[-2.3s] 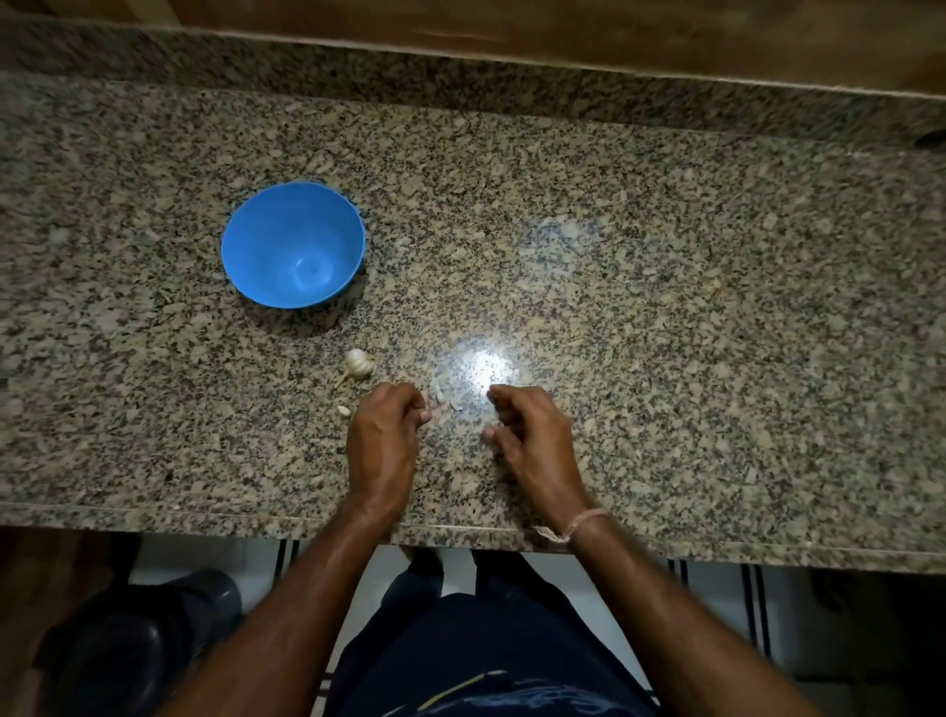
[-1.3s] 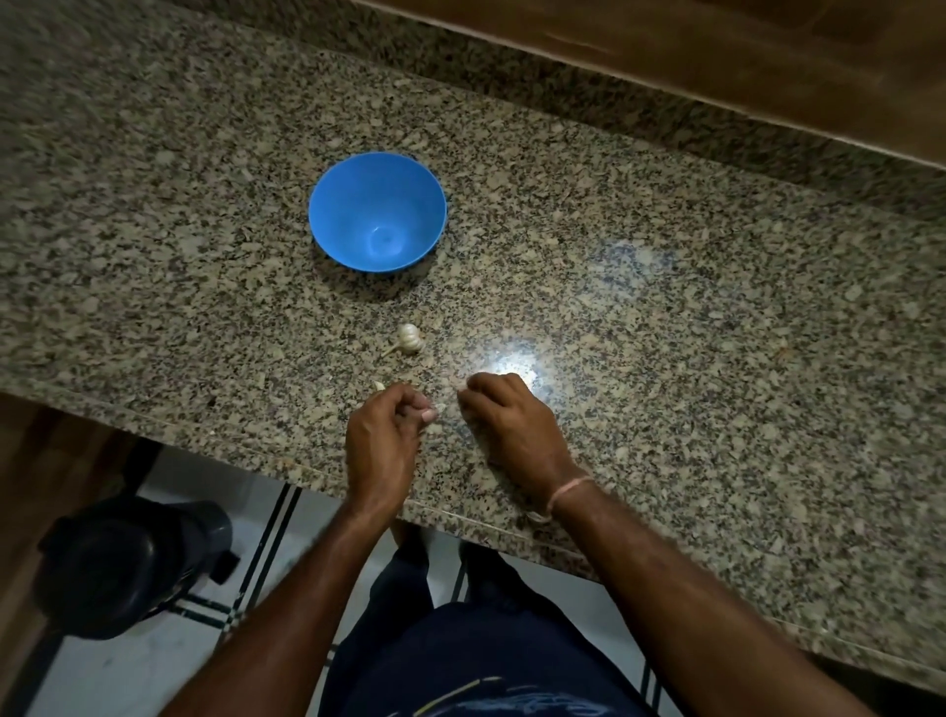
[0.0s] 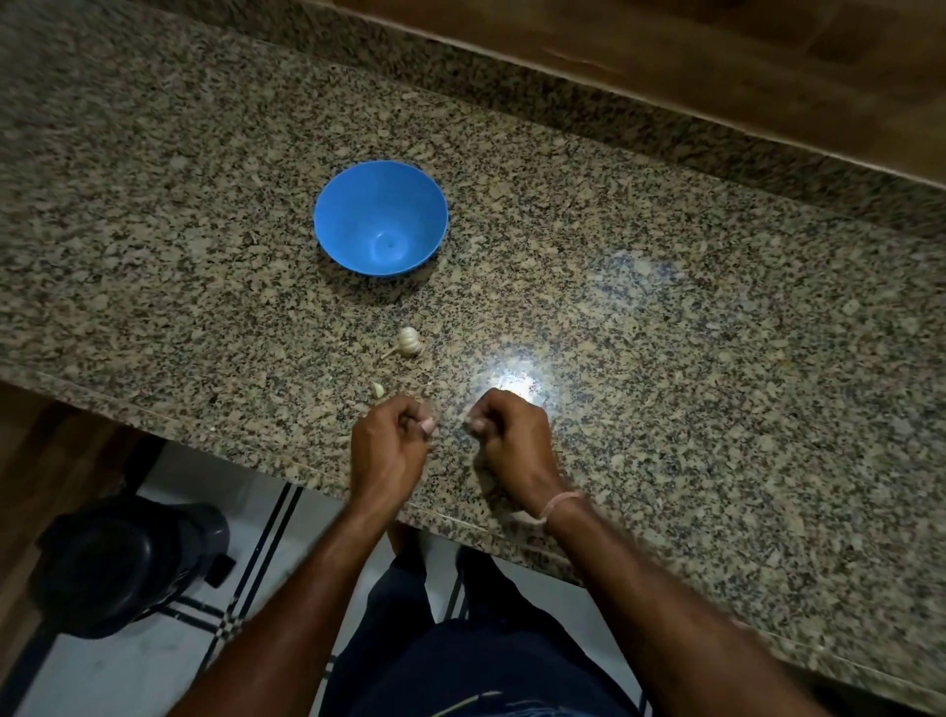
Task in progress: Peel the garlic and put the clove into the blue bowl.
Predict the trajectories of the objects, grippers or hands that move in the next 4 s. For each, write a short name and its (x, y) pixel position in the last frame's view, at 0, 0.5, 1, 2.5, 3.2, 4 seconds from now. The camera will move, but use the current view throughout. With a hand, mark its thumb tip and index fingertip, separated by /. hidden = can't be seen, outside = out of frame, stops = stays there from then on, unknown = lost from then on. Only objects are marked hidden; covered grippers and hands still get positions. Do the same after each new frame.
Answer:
garlic skin scraps: (469, 417) (321, 440) outside hidden hidden hidden
left hand: (425, 421)/(429, 422) (285, 469)/(284, 477) outside (92, 585)/(93, 594) (43, 586)/(65, 568) outside
right hand: (486, 420)/(475, 426) (318, 453)/(312, 452) outside (98, 574)/(98, 575) (48, 584)/(48, 568) outside

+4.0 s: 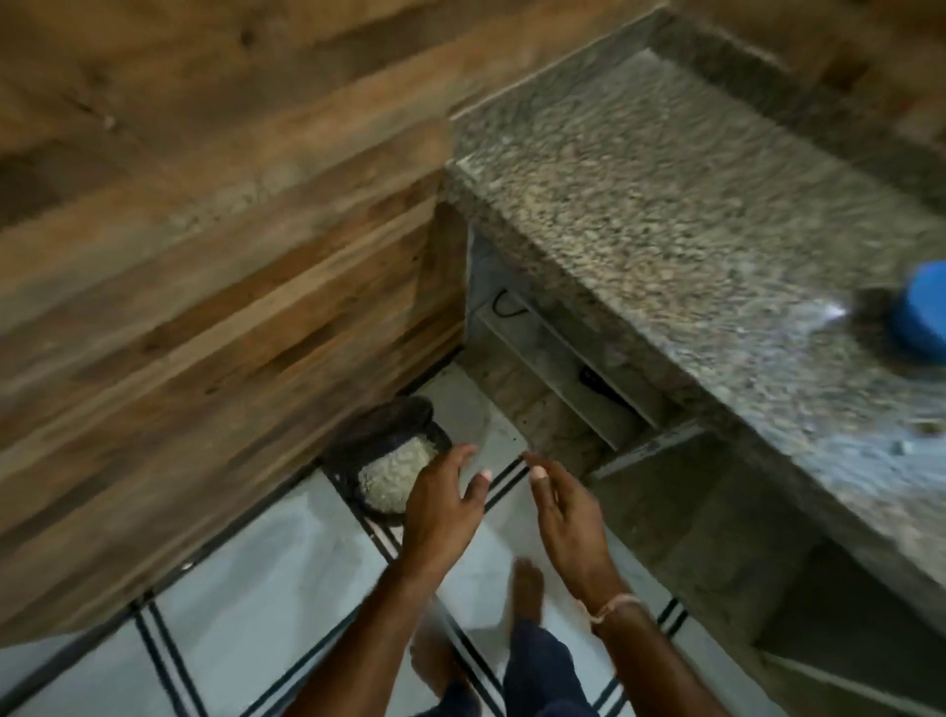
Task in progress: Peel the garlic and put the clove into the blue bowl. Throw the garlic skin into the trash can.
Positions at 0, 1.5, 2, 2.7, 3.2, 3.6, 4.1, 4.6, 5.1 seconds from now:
garlic bulb: (940, 420) (940, 420) outside outside outside outside outside outside outside
left hand: (488, 467)/(479, 443) outside outside outside outside outside outside outside outside/(940, 450)
right hand: (534, 467)/(521, 454) outside outside outside outside outside outside outside outside

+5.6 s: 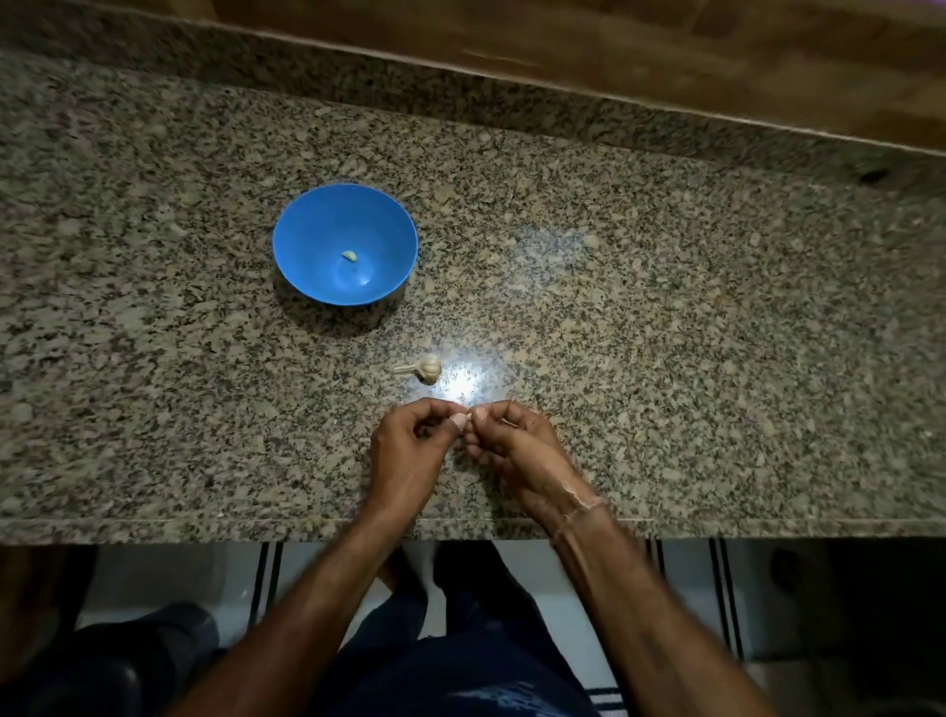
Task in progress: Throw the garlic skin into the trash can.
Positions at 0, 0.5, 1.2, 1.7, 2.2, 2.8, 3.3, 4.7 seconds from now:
garlic clove: (469, 417) (471, 398) (489, 409) (494, 417) (493, 404) (498, 395) (495, 397) (493, 410)
left hand: (458, 417)/(463, 411) (465, 396)/(463, 390) (481, 403)/(478, 400) (485, 413)/(484, 413) (477, 416)/(477, 419) (468, 414)/(472, 406) (487, 392)/(489, 390) (483, 410)/(478, 408)
right hand: (471, 421)/(470, 420) (481, 399)/(480, 397) (494, 407)/(493, 401) (502, 413)/(500, 410) (494, 410)/(486, 409) (499, 398)/(487, 404) (494, 394)/(487, 410) (494, 394)/(491, 410)

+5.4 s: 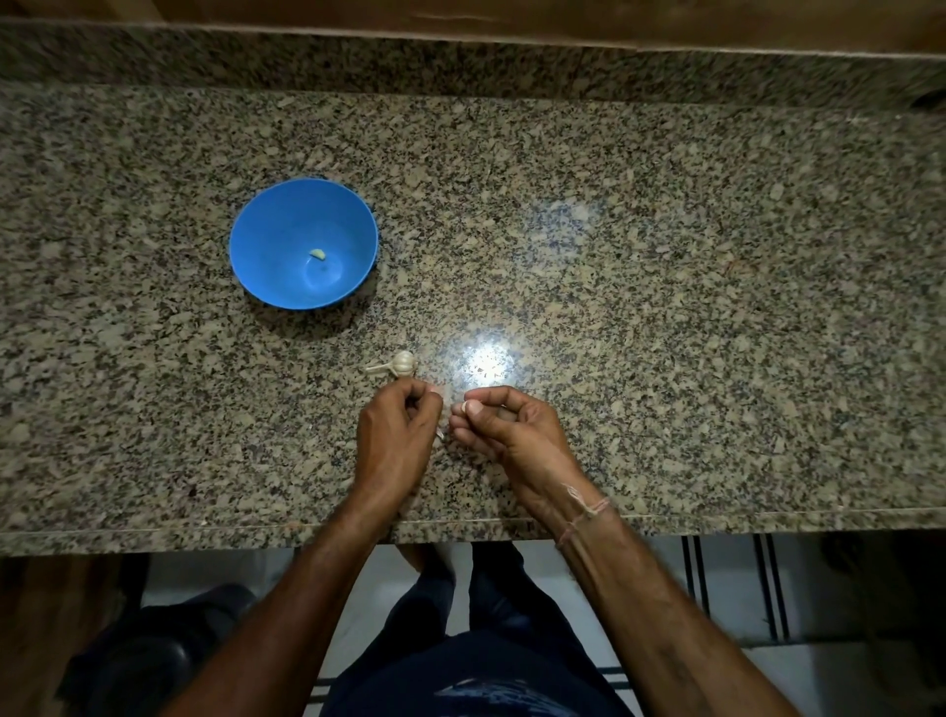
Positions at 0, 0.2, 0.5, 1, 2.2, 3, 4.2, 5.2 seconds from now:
garlic clove: (467, 405) (464, 401) (452, 403) (450, 401) (455, 398) (452, 394) stops
left hand: (431, 386)/(438, 408) (452, 390)/(455, 410) (443, 396)/(445, 421) (441, 392)/(457, 418) (452, 388)/(454, 419) (442, 397)/(448, 394) (433, 391)/(452, 403) (442, 386)/(442, 393)
right hand: (469, 412)/(466, 401) (466, 407)/(469, 401) (457, 405)/(459, 402) (452, 399)/(460, 408) (457, 392)/(465, 414) (458, 388)/(454, 408) (450, 400)/(451, 397) (455, 393)/(453, 384)

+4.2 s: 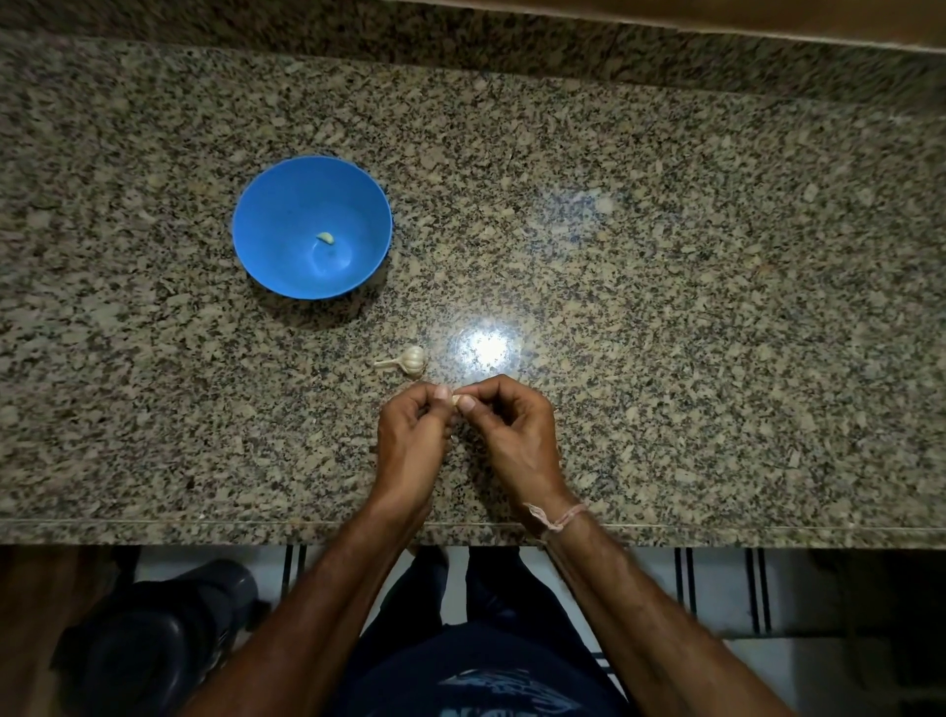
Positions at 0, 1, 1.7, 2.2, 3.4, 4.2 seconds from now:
garlic clove: (454, 399) (457, 395) (444, 395) (447, 389) (380, 414) hidden
left hand: (445, 391)/(464, 404) (455, 387)/(455, 394) (443, 392)/(448, 384) (453, 393)/(460, 379) (451, 402)/(457, 380) (393, 426)/(398, 431)
right hand: (462, 402)/(463, 398) (468, 395)/(466, 386) (486, 401)/(483, 388) (480, 385)/(481, 404) (514, 427)/(507, 391) (466, 425)/(448, 402)

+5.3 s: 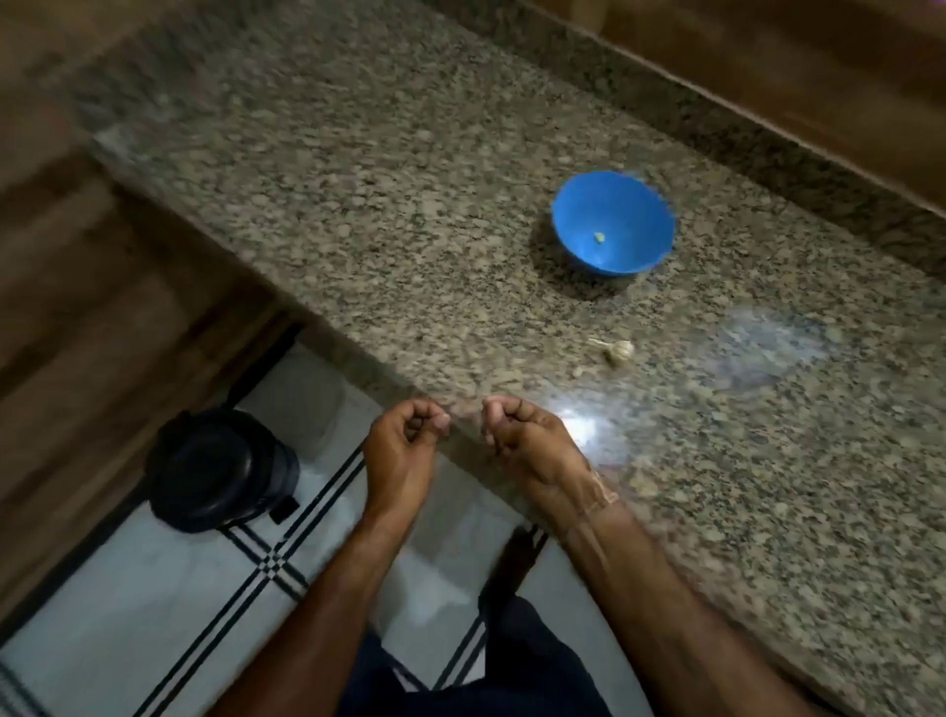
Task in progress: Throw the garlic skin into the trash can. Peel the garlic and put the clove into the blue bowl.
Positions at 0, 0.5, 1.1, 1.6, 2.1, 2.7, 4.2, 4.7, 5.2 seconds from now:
garlic bulb: (621, 350) (621, 350) (621, 350) (621, 350) (621, 350) (621, 350) (621, 350) (621, 350) (650, 341)
garlic skin scraps: (488, 414) (99, 488) (115, 495) hidden hidden hidden hidden hidden hidden
left hand: (441, 413)/(446, 424) (13, 546)/(15, 549) (62, 548)/(60, 550) (191, 489)/(189, 479) (153, 459)/(184, 459) (76, 463)/(84, 451) (580, 349)/(592, 353) (631, 247)/(635, 228) (659, 332)/(666, 330)
right hand: (484, 415)/(483, 408) (117, 492)/(92, 491) (133, 510)/(111, 504) (218, 461)/(216, 466) (164, 442)/(167, 449) (74, 439)/(76, 442) (645, 373)/(665, 323) (643, 373)/(675, 322) (664, 365)/(681, 337)

